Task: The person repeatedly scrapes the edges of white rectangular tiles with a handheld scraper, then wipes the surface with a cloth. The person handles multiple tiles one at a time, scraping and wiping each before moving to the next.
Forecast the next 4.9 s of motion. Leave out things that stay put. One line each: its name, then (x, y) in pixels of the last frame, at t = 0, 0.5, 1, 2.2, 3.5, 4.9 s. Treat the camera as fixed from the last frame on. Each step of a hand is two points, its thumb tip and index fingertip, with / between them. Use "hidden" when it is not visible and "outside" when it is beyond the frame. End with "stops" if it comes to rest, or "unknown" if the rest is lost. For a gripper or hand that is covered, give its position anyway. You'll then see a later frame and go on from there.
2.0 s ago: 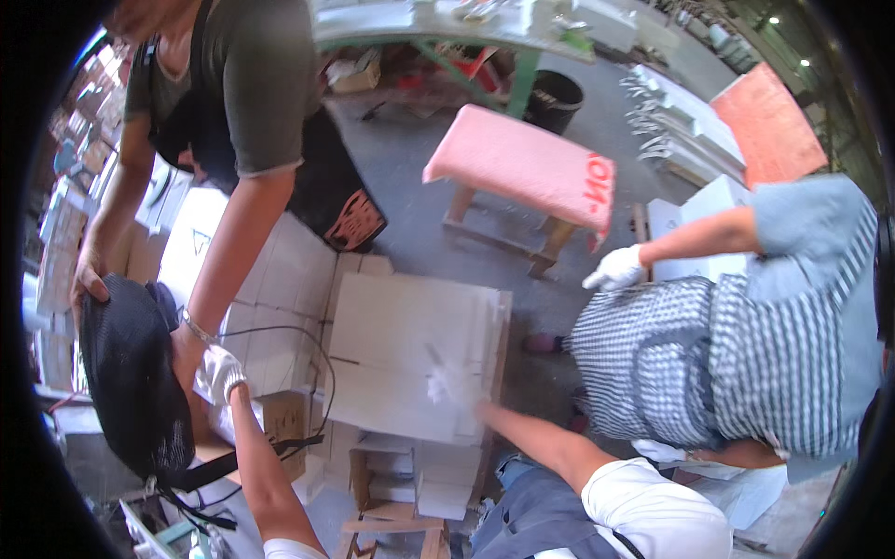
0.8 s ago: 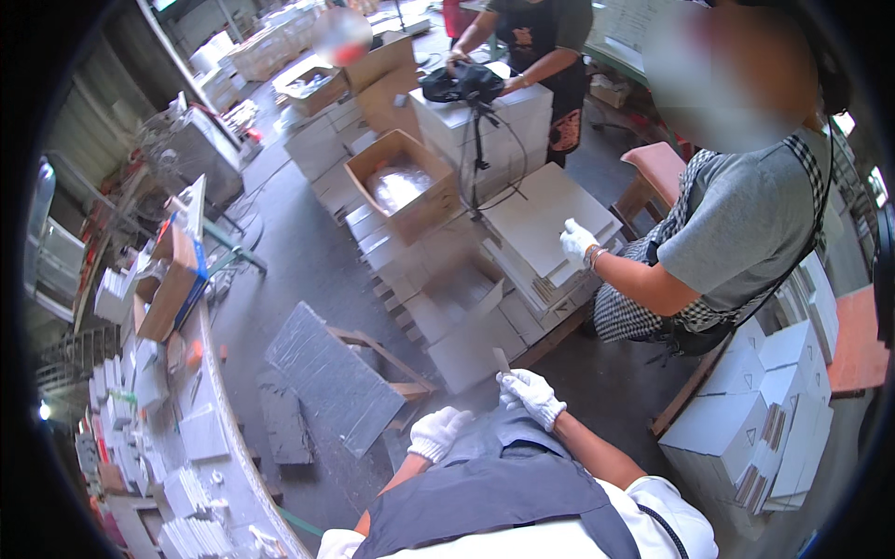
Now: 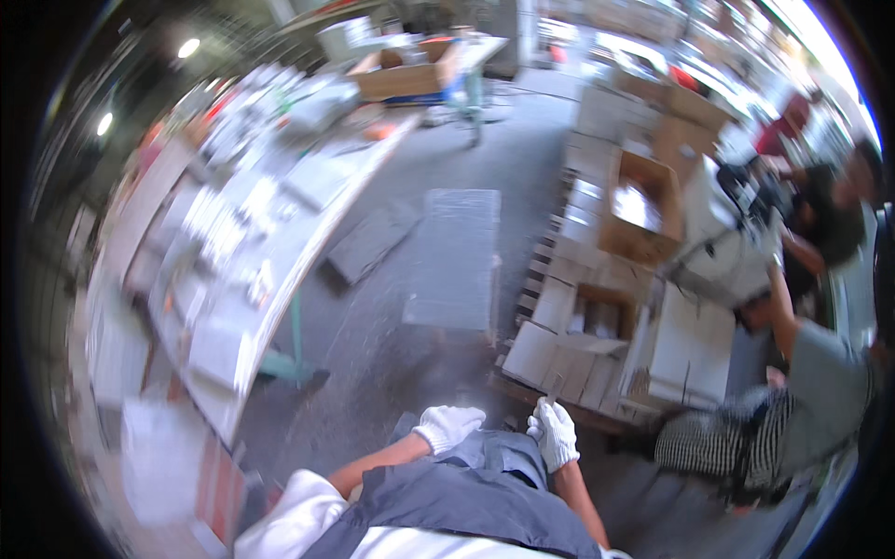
flat metal scraper blade: (550, 400) hidden hidden (412, 284) (336, 218) (354, 176)
left hand: (478, 423)/(480, 418) (403, 410)/(402, 408) (348, 380)/(350, 377) (372, 331)/(375, 329) (300, 260)/(305, 259) (323, 198)/(320, 193)
right hand: (541, 403)/(540, 406) (452, 372)/(453, 377) (376, 342)/(382, 343) (404, 296)/(408, 299) (330, 229)/(334, 232) (353, 183)/(354, 188)

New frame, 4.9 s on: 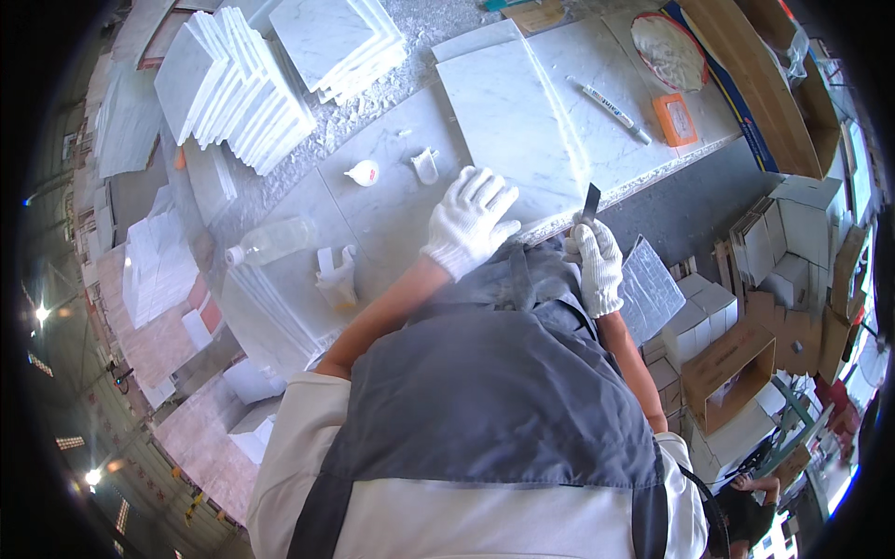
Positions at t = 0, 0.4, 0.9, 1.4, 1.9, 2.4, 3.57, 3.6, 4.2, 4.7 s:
flat metal scraper blade: (592, 203) (561, 231) (560, 211) (683, 108) (670, 80) (661, 80) (505, 155) (506, 156) (526, 149) (520, 179)
left hand: (517, 223)/(515, 193) (494, 191)/(492, 164) (499, 198)/(496, 174) (497, 204)/(494, 182) (502, 207)/(495, 183) (504, 207)/(497, 182) (473, 253)/(468, 244) (471, 254)/(466, 245) (423, 223)/(401, 208) (384, 170)/(358, 166)
right hand: (581, 230)/(576, 221) (562, 260)/(574, 235) (566, 239)/(575, 217) (687, 128)/(690, 115) (684, 94)/(682, 86) (677, 92)/(672, 87) (526, 171)/(526, 157) (523, 171)/(524, 157) (534, 174)/(538, 155) (528, 203)/(524, 186)

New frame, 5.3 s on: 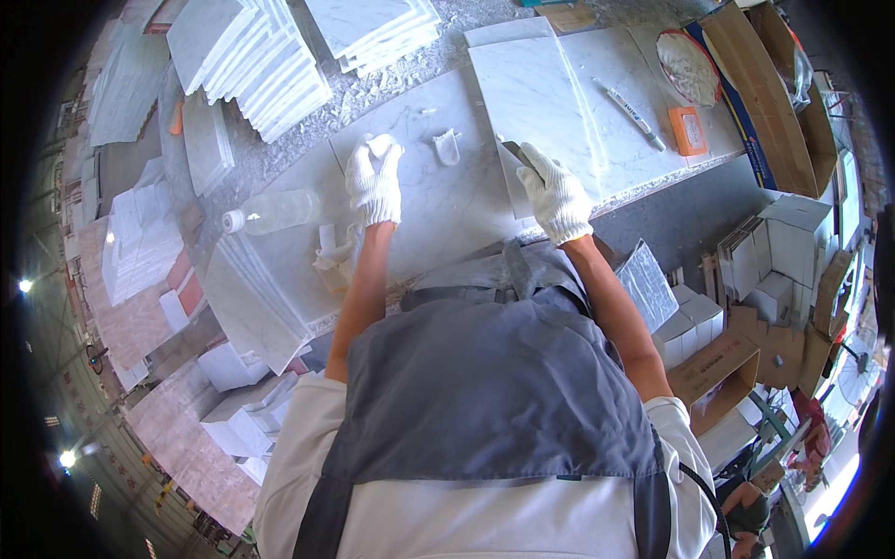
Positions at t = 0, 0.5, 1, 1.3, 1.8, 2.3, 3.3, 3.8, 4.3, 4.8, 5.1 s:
flat metal scraper blade: (517, 152) (516, 154) (509, 143) (505, 135) (547, 179) (585, 224) (590, 227) (587, 229) (588, 224) (589, 224) (567, 197)
small white glue bottle: (380, 145) (401, 170) (406, 179) (409, 180) (436, 161) (509, 99) (559, 121) (559, 128) (541, 130) (503, 117) (463, 135)
left hand: (392, 149)/(374, 140) (414, 177)/(402, 169) (416, 185)/(405, 175) (418, 186)/(403, 175) (433, 167)/(427, 149) (518, 116)/(509, 88) (558, 134)/(559, 112) (559, 137)/(557, 118) (542, 138)/(541, 120) (509, 135)/(503, 106) (471, 153)/(462, 131)
right hand: (524, 172)/(528, 149) (525, 175)/(525, 152) (520, 167)/(518, 145) (515, 156)/(513, 137) (509, 200)/(515, 163) (573, 233)/(583, 204) (577, 245)/(594, 227) (575, 247)/(591, 230) (576, 242)/(593, 223) (571, 230)/(583, 212) (566, 220)/(579, 197)

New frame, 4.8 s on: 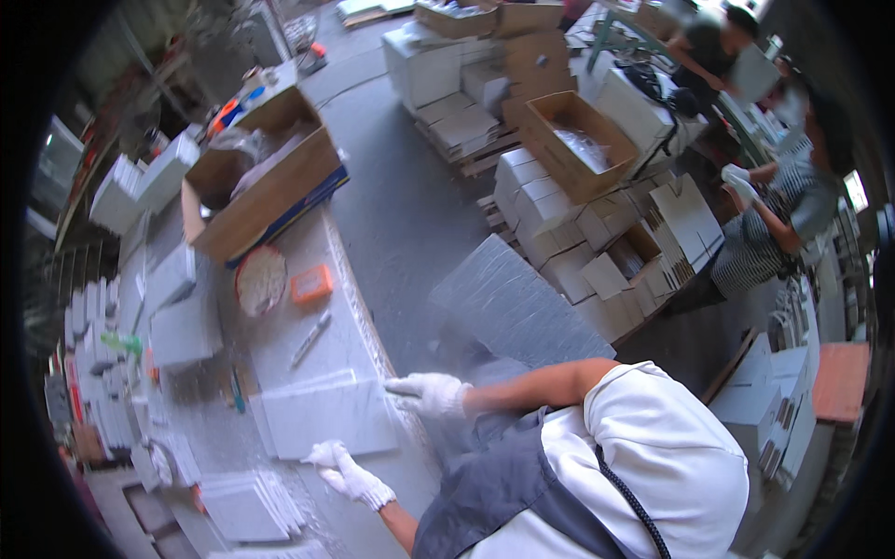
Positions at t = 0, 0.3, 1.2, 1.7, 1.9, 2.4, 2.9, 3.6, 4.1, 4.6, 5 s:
flat metal scraper blade: (397, 384) (379, 401) (355, 413) (354, 413) (354, 413) (353, 413) (354, 413) (353, 413) (354, 410) (370, 406) (349, 389)
small white glue bottle: (320, 454) (333, 486) (350, 472) (349, 469) (347, 468) (346, 467) (345, 467) (346, 466) (342, 523) (355, 528) (357, 526)
left hand: (334, 448)/(315, 447) (348, 477)/(334, 478) (365, 472)/(351, 474) (363, 470)/(353, 477) (361, 469)/(355, 476) (362, 467)/(351, 473) (361, 467)/(354, 473) (364, 468)/(355, 473) (347, 509)/(343, 520) (356, 515)/(354, 526) (370, 515)/(360, 530)
right hand: (401, 404)/(390, 387) (397, 404)/(379, 390) (371, 413)/(349, 407) (367, 416)/(349, 405) (367, 415)/(350, 404) (367, 416)/(350, 404) (367, 414)/(351, 403) (366, 415)/(349, 405) (368, 407)/(352, 403) (383, 404)/(381, 401) (362, 389)/(363, 388)

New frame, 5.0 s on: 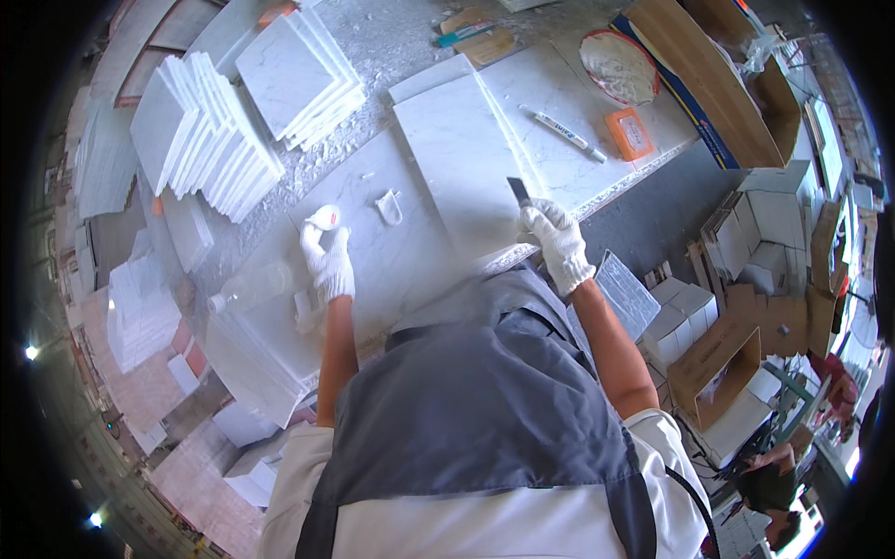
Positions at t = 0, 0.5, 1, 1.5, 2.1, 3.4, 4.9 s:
flat metal scraper blade: (520, 193) (623, 101) (619, 92) (623, 97) (466, 186) (551, 232) (553, 258)
left hand: (345, 228)/(317, 219) (407, 244)/(383, 223) (410, 237)/(391, 215) (411, 236)/(394, 215) (405, 239)/(391, 216) (427, 202)/(416, 173) (456, 172)/(463, 137)
right hand: (528, 214)/(523, 208) (630, 119)/(631, 110) (630, 100)/(630, 94) (634, 112)/(633, 102) (483, 192)/(483, 184) (562, 254)/(560, 238) (550, 285)/(539, 272)

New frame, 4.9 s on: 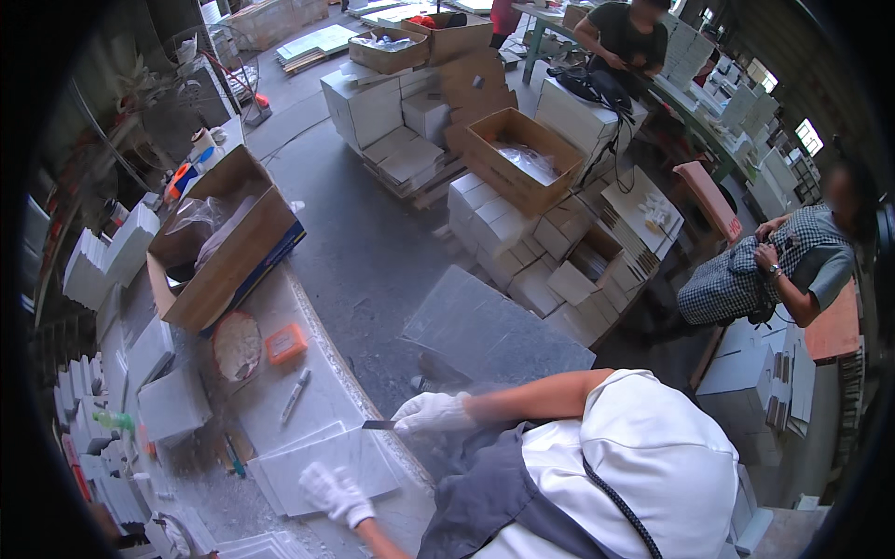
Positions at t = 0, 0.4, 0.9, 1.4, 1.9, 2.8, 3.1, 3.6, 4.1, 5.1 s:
flat metal scraper blade: (379, 425) (377, 416) (369, 416) (339, 469) (336, 493) (342, 499) (346, 499) (357, 497) (339, 490) hidden
left hand: (340, 474)/(312, 467) (344, 471)/(321, 464) (334, 502)/(315, 503) (408, 472)/(388, 471) (400, 474)/(391, 468) (393, 476)/(383, 471) (395, 476)/(385, 467) (391, 474)/(384, 471) (396, 475)/(389, 469) (350, 448)/(353, 454)
right hand: (398, 430)/(396, 431) (397, 426)/(394, 426) (387, 425)/(386, 422) (354, 459)/(338, 458) (349, 474)/(332, 483) (350, 482)/(340, 489) (353, 481)/(343, 488) (360, 478)/(350, 491) (347, 471)/(338, 485) (301, 458)/(305, 455)

